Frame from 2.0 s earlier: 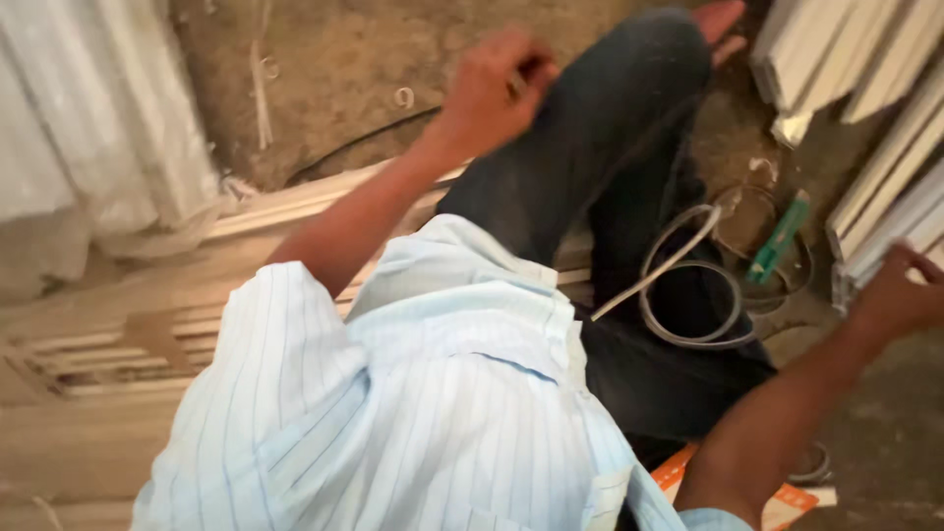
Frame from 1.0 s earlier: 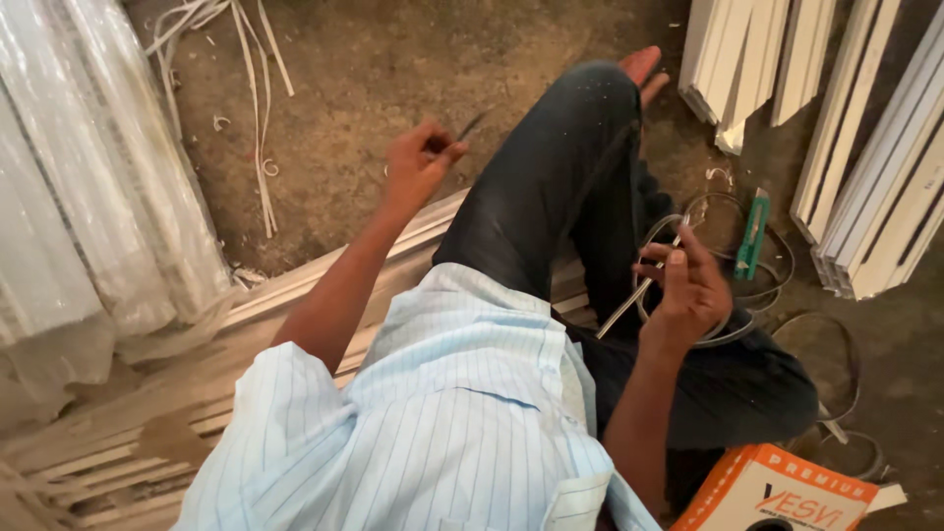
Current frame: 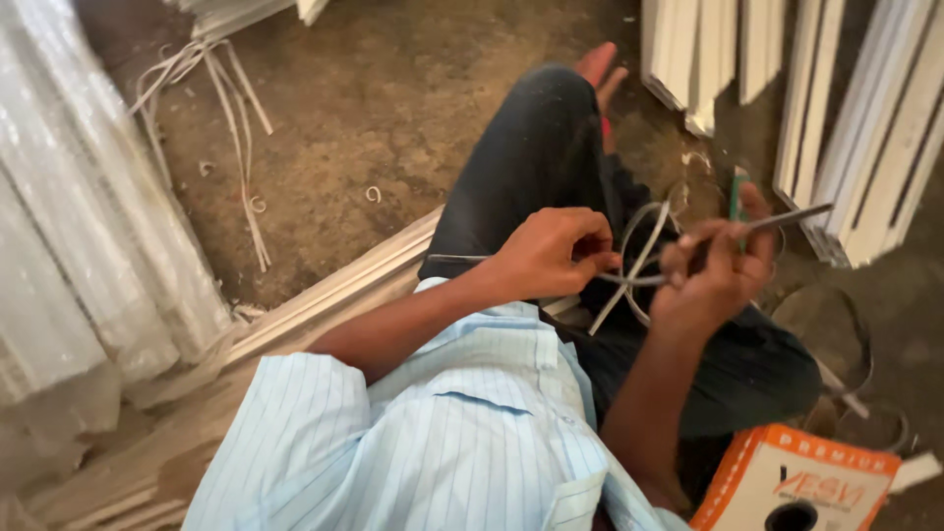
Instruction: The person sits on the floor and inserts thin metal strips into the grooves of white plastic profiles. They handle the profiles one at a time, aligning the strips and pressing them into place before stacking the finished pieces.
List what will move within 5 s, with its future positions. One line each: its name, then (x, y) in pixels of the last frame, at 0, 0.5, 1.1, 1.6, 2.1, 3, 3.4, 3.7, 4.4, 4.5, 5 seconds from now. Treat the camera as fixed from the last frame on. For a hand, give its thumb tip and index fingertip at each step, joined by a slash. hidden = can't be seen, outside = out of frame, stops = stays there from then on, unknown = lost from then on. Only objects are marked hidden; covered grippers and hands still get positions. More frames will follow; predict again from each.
thin dark sealing strip: (643, 279) (558, 320) (554, 322) (550, 319) (519, 325) (468, 318) (544, 295) (576, 363) (538, 351) (532, 353) (528, 344)
white mitred plastic profile: (311, 9) outside outside outside outside (635, 36) outside outside outside stops
left hand: (614, 257)/(598, 245) outside outside (390, 2)/outside (599, 183)/(602, 119) (616, 207)/(630, 179) (619, 148)/(626, 141) (627, 77)/(622, 88) (631, 85)/(628, 95) (632, 88)/(626, 95) (626, 86)/(616, 94)
right hand: (740, 221)/(754, 192) (679, 273)/(673, 261) (681, 277)/(673, 255) (677, 277)/(670, 255) (652, 243)/(667, 233) (590, 165)/(621, 144) (714, 181)/(698, 181) (654, 273)/(646, 263) (624, 259)/(623, 245) (614, 257)/(613, 246) (602, 252)/(606, 245)

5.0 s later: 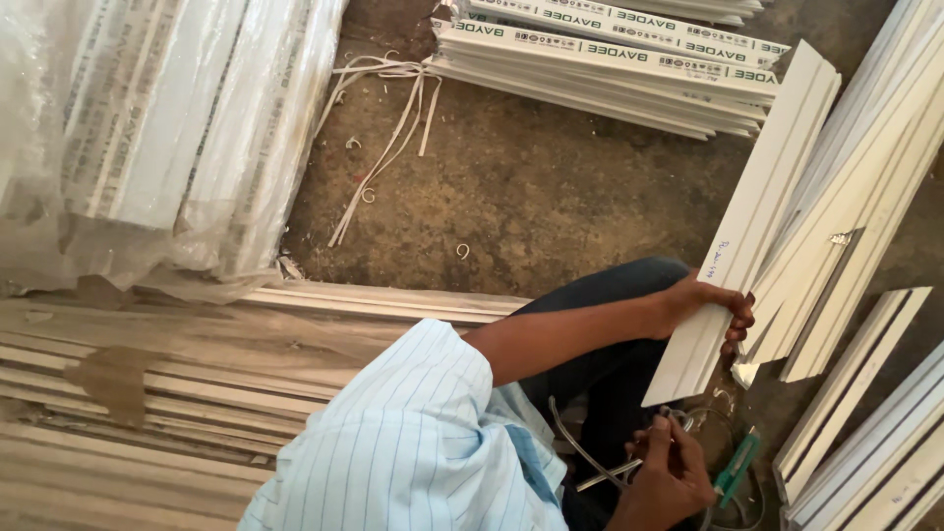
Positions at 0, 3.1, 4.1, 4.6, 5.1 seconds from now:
thin dark sealing strip: (590, 460) (632, 394) (618, 391) (620, 390) (628, 383)
white mitred plastic profile: (749, 224) hidden (675, 330) (675, 322) (674, 317)
right hand: (663, 420)/(666, 416) (673, 365)/(692, 379) (658, 358)/(677, 373) (659, 351)/(679, 366) (662, 332)/(696, 329)

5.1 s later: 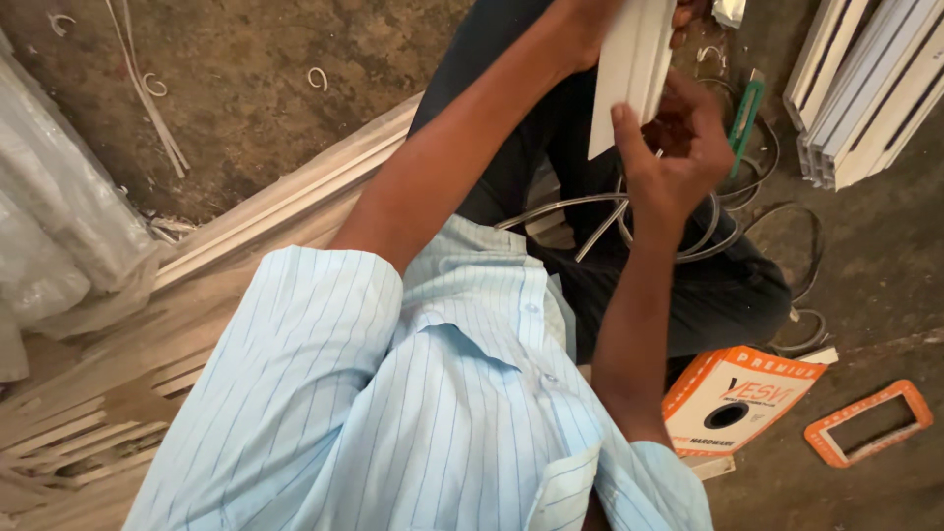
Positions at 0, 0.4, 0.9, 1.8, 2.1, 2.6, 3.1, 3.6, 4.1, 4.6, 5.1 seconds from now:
thin dark sealing strip: (597, 198) (616, 198) (612, 192) (616, 149) (625, 113) (611, 130) (627, 123) (686, 49) (709, 42) (721, 23) (732, 13)
white mitred plastic profile: (637, 44) (637, 48) (637, 49) (665, 14) outside outside outside outside outside stops
left hand: outside/(680, 8) outside/(680, 11) outside/(685, 10) outside/(707, 5) outside outside outside outside/(734, 25) outside/(746, 10) outside/(750, 22) outside/(736, 35)
right hand: (621, 103)/(669, 70) (638, 98)/(662, 67) (626, 101)/(645, 96) (626, 111)/(640, 117) (650, 51)/(650, 73) (679, 69)/(750, 15) (706, 29)/(739, 9) outside (747, 2)/outside outside outside

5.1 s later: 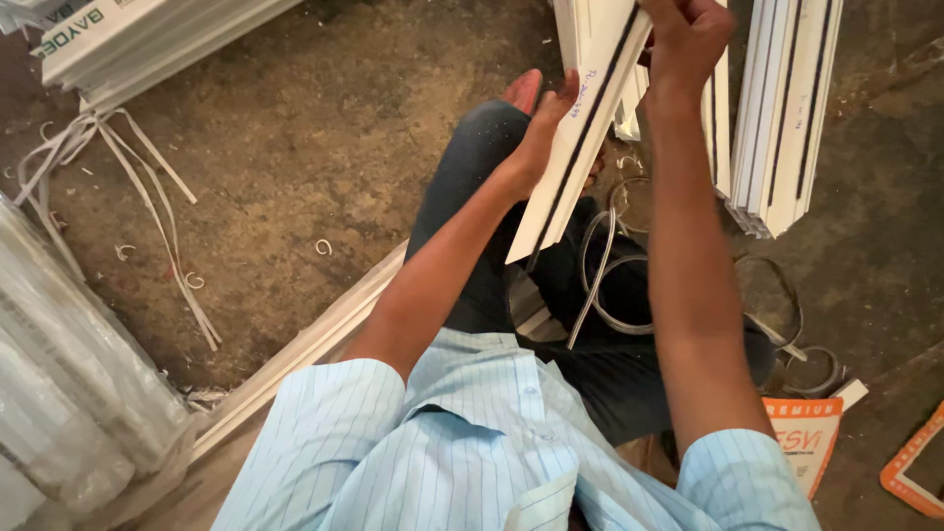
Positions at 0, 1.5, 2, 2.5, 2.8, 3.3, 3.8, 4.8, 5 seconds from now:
thin dark sealing strip: (593, 112) hidden hidden (580, 134) (580, 123) (582, 109) (676, 143) (725, 139) (715, 129)
white mitred plastic profile: (602, 71) (573, 160) (580, 136) (583, 112) (582, 99) (574, 101) (670, 135) (722, 139) (711, 133)
left hand: (566, 76)/(599, 128) (568, 118)/(600, 157) (570, 101)/(601, 139) (558, 96)/(553, 80) (551, 85)/(581, 93) (544, 88)/(549, 84) (566, 103)/(609, 133) (579, 107)/(570, 81) (588, 101)/(572, 80)

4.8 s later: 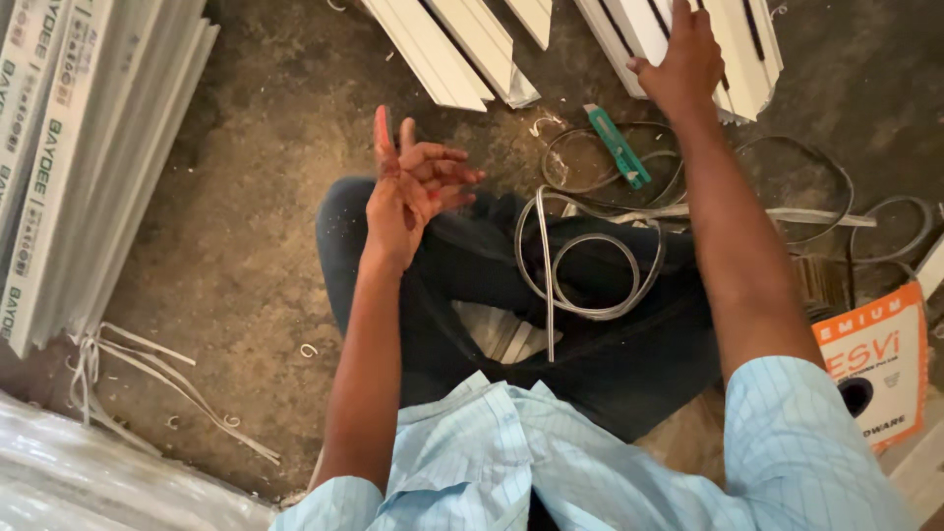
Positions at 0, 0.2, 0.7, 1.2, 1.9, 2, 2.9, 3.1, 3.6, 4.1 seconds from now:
white mitred plastic profile: (656, 22) (647, 19) (631, 32) (646, 32) (639, 35) (635, 35) (630, 28) stops
left hand: (384, 151)/(396, 111) (383, 144)/(399, 108) (404, 146)/(431, 130) (405, 144)/(423, 126) (406, 147)/(428, 124) (405, 146)/(432, 129) (407, 152)/(421, 126) (404, 149)/(436, 134) (401, 155)/(444, 147) (408, 157)/(414, 131)
right hand: (630, 64)/outside (625, 62)/outside (604, 79)/(652, 15) (620, 54)/(656, 11) (635, 57)/(646, 22) (635, 59)/(645, 21) (595, 78)/(626, 50) (588, 85)/(620, 57) (586, 73)/(617, 60) (582, 67)/(613, 54)

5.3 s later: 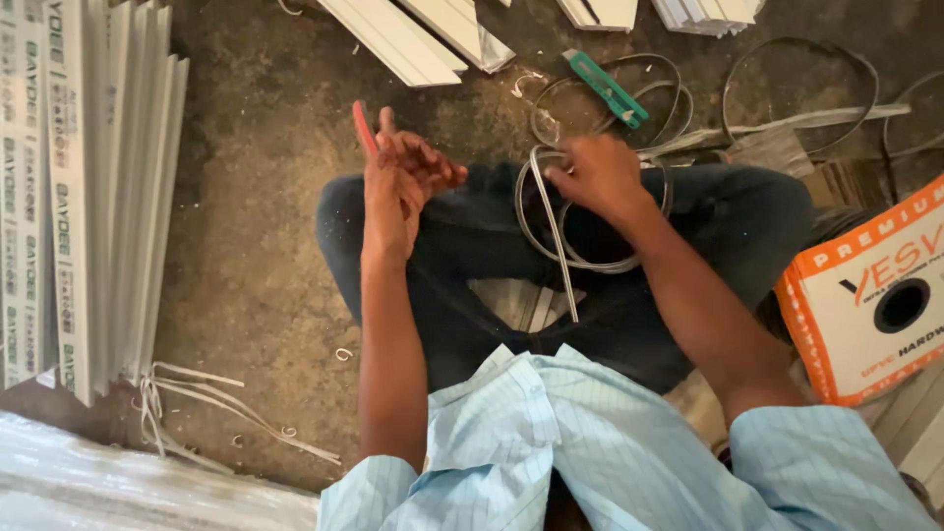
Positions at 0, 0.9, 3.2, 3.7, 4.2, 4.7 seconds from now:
coiled grey sealing strip: (590, 214) (514, 253) (403, 284) (433, 328) (468, 353) (364, 428)
white profile with BAYDEE label: (65, 148) hidden hidden (319, 302) (324, 324) (344, 333)
left hand: (379, 137)/(414, 136) (486, 201)/(472, 203) unknown
right hand: (553, 167)/(566, 158) (552, 258)/(531, 203) (503, 275)/(496, 269) (575, 248)/(578, 245) (607, 286)/(614, 284) (511, 336)/(516, 334)

